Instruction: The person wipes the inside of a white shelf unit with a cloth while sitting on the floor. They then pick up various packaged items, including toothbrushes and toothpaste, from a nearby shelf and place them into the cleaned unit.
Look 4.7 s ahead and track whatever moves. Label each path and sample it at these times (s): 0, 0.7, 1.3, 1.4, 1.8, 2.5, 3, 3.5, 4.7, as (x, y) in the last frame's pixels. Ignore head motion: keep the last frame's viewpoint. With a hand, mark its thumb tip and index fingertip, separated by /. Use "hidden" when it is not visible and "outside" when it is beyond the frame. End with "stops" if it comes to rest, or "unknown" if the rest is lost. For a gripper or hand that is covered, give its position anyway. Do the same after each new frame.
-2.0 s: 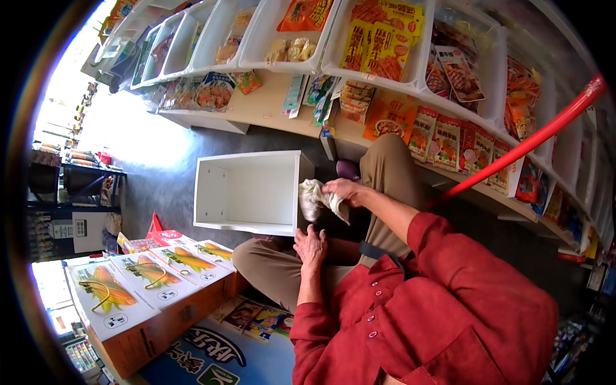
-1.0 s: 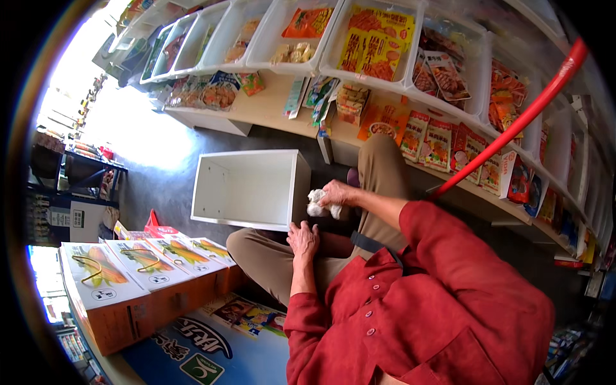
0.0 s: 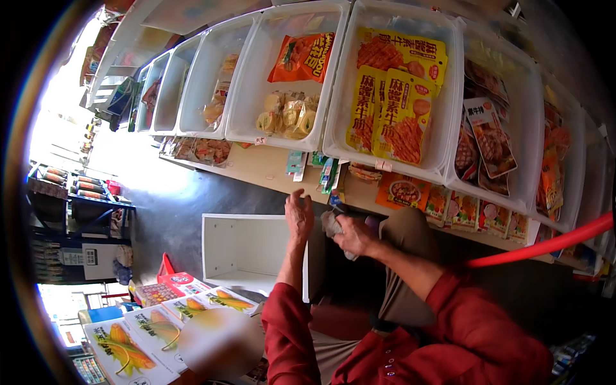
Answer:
white cleaning cloth: (335, 229) (340, 234) (333, 232) (337, 222) (312, 229) (313, 282) (307, 301) (321, 250) (316, 253)
blue and yellow toothbrush pack with white back: (301, 167) (301, 167) (301, 162) (299, 170) (305, 247) (302, 304) (330, 311) (320, 330) (327, 318)
left hand: (308, 197)/(302, 190) (341, 158)/(334, 147) (299, 168)/(300, 164) (291, 191)/(292, 187) (313, 267)/(313, 260) (326, 302)/(310, 289) (336, 318)/(333, 304) (319, 337)/(327, 321) (334, 316)/(341, 306)
right hand: (337, 235)/(338, 226) (333, 249)/(333, 240) (335, 231)/(338, 227) (335, 225)/(333, 219) (309, 240)/(311, 215) (304, 287)/(301, 275) (313, 303)/(310, 292) (314, 236)/(315, 245) (308, 246)/(306, 249)

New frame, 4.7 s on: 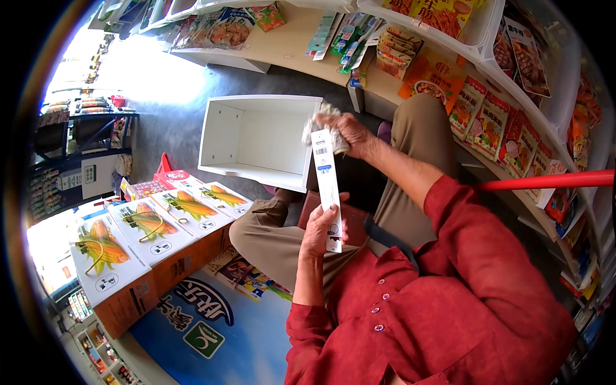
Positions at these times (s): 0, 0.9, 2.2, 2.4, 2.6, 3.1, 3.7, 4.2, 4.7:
white cleaning cloth: (325, 127) (319, 151) (325, 160) (314, 161) (313, 146) (333, 163) (348, 140) stops
blue and yellow toothbrush pack with white back: (328, 191) (279, 188) (307, 173) (314, 194) (299, 194) (254, 187) (278, 176) (284, 158) (287, 127)
left hand: (333, 204)/(343, 196) (282, 185)/(295, 187) (290, 197)/(323, 186) (297, 189)/(322, 187) (291, 180)/(305, 175) (252, 172)/(259, 157) (283, 160)/(283, 165) (290, 148)/(290, 155) (309, 82)/(303, 79)
right hand: (318, 117)/(315, 121) (317, 145)/(309, 139) (311, 166)/(315, 163) (308, 177)/(312, 175) (306, 171)/(310, 161) (329, 168)/(330, 165) (351, 158)/(353, 152) stops

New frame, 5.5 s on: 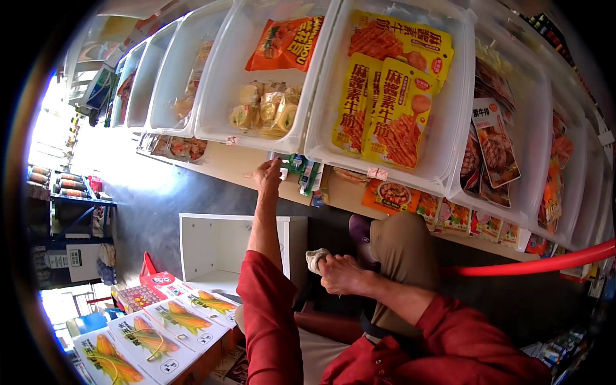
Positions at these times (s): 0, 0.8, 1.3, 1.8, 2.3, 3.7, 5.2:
white cleaning cloth: (317, 259) (318, 247) (329, 249) (292, 293) (288, 320) (304, 263) (286, 293)
green toothbrush pack with teal back and pink brush: (276, 162) (275, 290) (304, 342) (291, 356) (271, 351) (309, 337) (310, 343)
left hand: (278, 158)/(278, 161) (264, 317)/(266, 312) (283, 345)/(288, 346) (257, 351)/(261, 350) (273, 314)/(268, 311) (287, 325)/(311, 312) (287, 307)/(303, 305)
right hand: (327, 279)/(326, 267) (312, 247)/(315, 236) (324, 251)/(329, 250) (301, 300)/(289, 294) (301, 335)/(284, 319) (297, 280)/(295, 268) (297, 302)/(300, 297)

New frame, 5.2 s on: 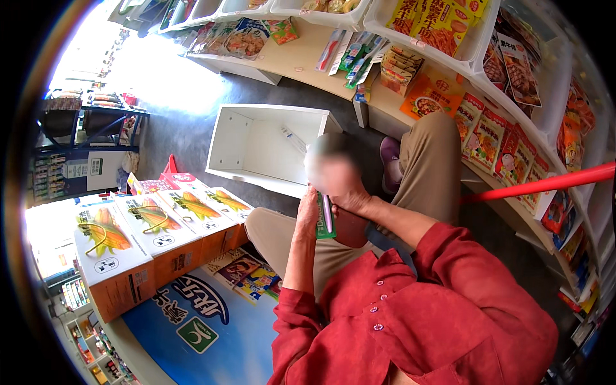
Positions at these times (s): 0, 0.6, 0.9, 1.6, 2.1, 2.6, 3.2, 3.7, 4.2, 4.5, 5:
white cleaning cloth: (314, 164) (305, 193) (330, 189) (335, 159) (300, 88) (316, 83) (315, 84) (312, 84) (314, 86) (336, 131) (348, 124)
green toothbrush pack with teal back and pink brush: (324, 210) (292, 184) (287, 190) (287, 174) (287, 167) (300, 162) (297, 151) (325, 167) (314, 166) stops
left hand: (310, 182)/(325, 187) (286, 184)/(301, 181) (280, 183)/(285, 181) (289, 166)/(291, 170) (294, 160)/(294, 163) (305, 155)/(300, 159) (310, 157)/(293, 151) (322, 184)/(314, 164) (313, 159)/(310, 157) (329, 177)/(319, 164) (352, 81)/(343, 74)
right hand: (322, 177)/(326, 171) (316, 214)/(316, 208) (326, 184)/(328, 182) (340, 175)/(343, 170) (311, 102)/(309, 93) (328, 89)/(322, 81) (328, 90)/(319, 81) (325, 91)/(318, 82) (323, 96)/(320, 88) (343, 131)/(340, 124) (356, 133)/(356, 126)

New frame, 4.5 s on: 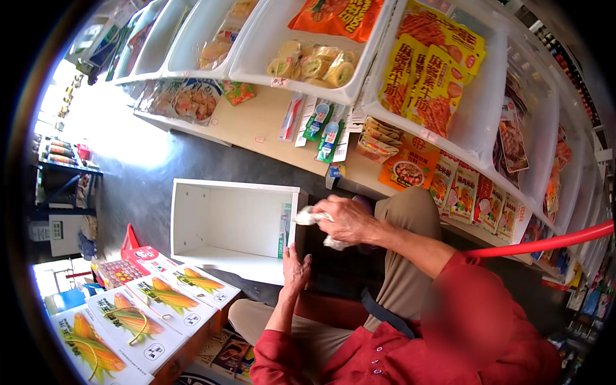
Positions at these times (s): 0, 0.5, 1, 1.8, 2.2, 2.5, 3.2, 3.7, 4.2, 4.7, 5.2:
white cleaning cloth: (316, 221) (326, 209) (329, 201) (320, 216) (318, 254) (321, 285) (309, 255) (335, 259) (302, 242) (337, 225) (348, 298)
green Darlie toothbrush pack with blue brush: (331, 135) (331, 135) (334, 139) (299, 205) (320, 239) (314, 284) (315, 281) (309, 304) (325, 301) (311, 313) (303, 289)
left hand: (307, 256)/(293, 243) (323, 153)/(311, 143) (330, 149)/(321, 150) (304, 230)/(303, 225) (331, 272)/(312, 252) (320, 288)/(311, 269) (333, 295)/(309, 276) (323, 312)/(304, 289) (319, 297)/(308, 275) (299, 306)/(309, 297) (285, 279)/(304, 278)
right hand: (324, 221)/(318, 212) (337, 218)/(335, 209) (339, 208)/(337, 201) (328, 200)/(318, 194) (320, 244)/(318, 235) (321, 282)/(308, 275) (318, 274)/(316, 263) (334, 257)/(324, 245) (319, 271)/(318, 261) (342, 218)/(339, 206) (335, 299)/(335, 297)

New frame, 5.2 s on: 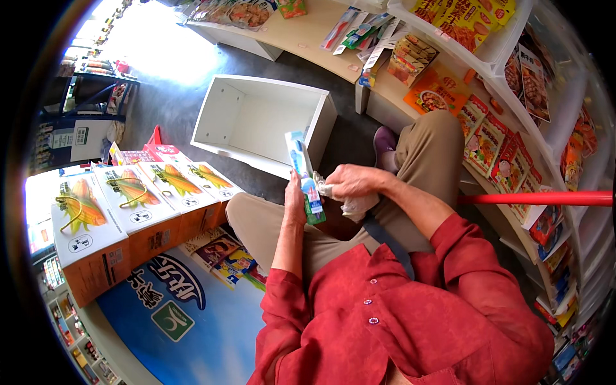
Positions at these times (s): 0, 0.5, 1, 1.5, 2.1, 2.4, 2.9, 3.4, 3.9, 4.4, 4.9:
white cleaning cloth: (346, 199) (314, 211) (319, 159) (309, 166) (328, 171) (326, 174) (310, 152) (326, 158) (327, 165) (334, 152) (342, 148)
green Darlie toothbrush pack with blue brush: (305, 178) (288, 174) (302, 160) (287, 160) (301, 163) (277, 159) (304, 161) (278, 115) (284, 120) (293, 127) (304, 136)
long toothbrush pack with white back: hidden hidden hidden hidden hidden hidden hidden hidden hidden (353, 51) (333, 107)
left hand: (291, 169)/(310, 174) (274, 163)/(291, 155) (297, 155)/(309, 148) (284, 146)/(288, 148) (292, 141)/(297, 144) (264, 145)/(284, 139) (288, 144)/(306, 143) (281, 122)/(274, 119) (345, 90)/(332, 75) (347, 63)/(348, 66) (314, 157)/(318, 143)
right hand: (333, 194)/(334, 196) (341, 212)/(318, 210) (323, 183)/(319, 152) (324, 196)/(315, 173) (325, 179)/(324, 177) (339, 176)/(325, 170) (319, 179)/(314, 163) (340, 174)/(338, 175) (336, 183)/(335, 177) (341, 169)/(338, 164) (332, 117)/(326, 123)

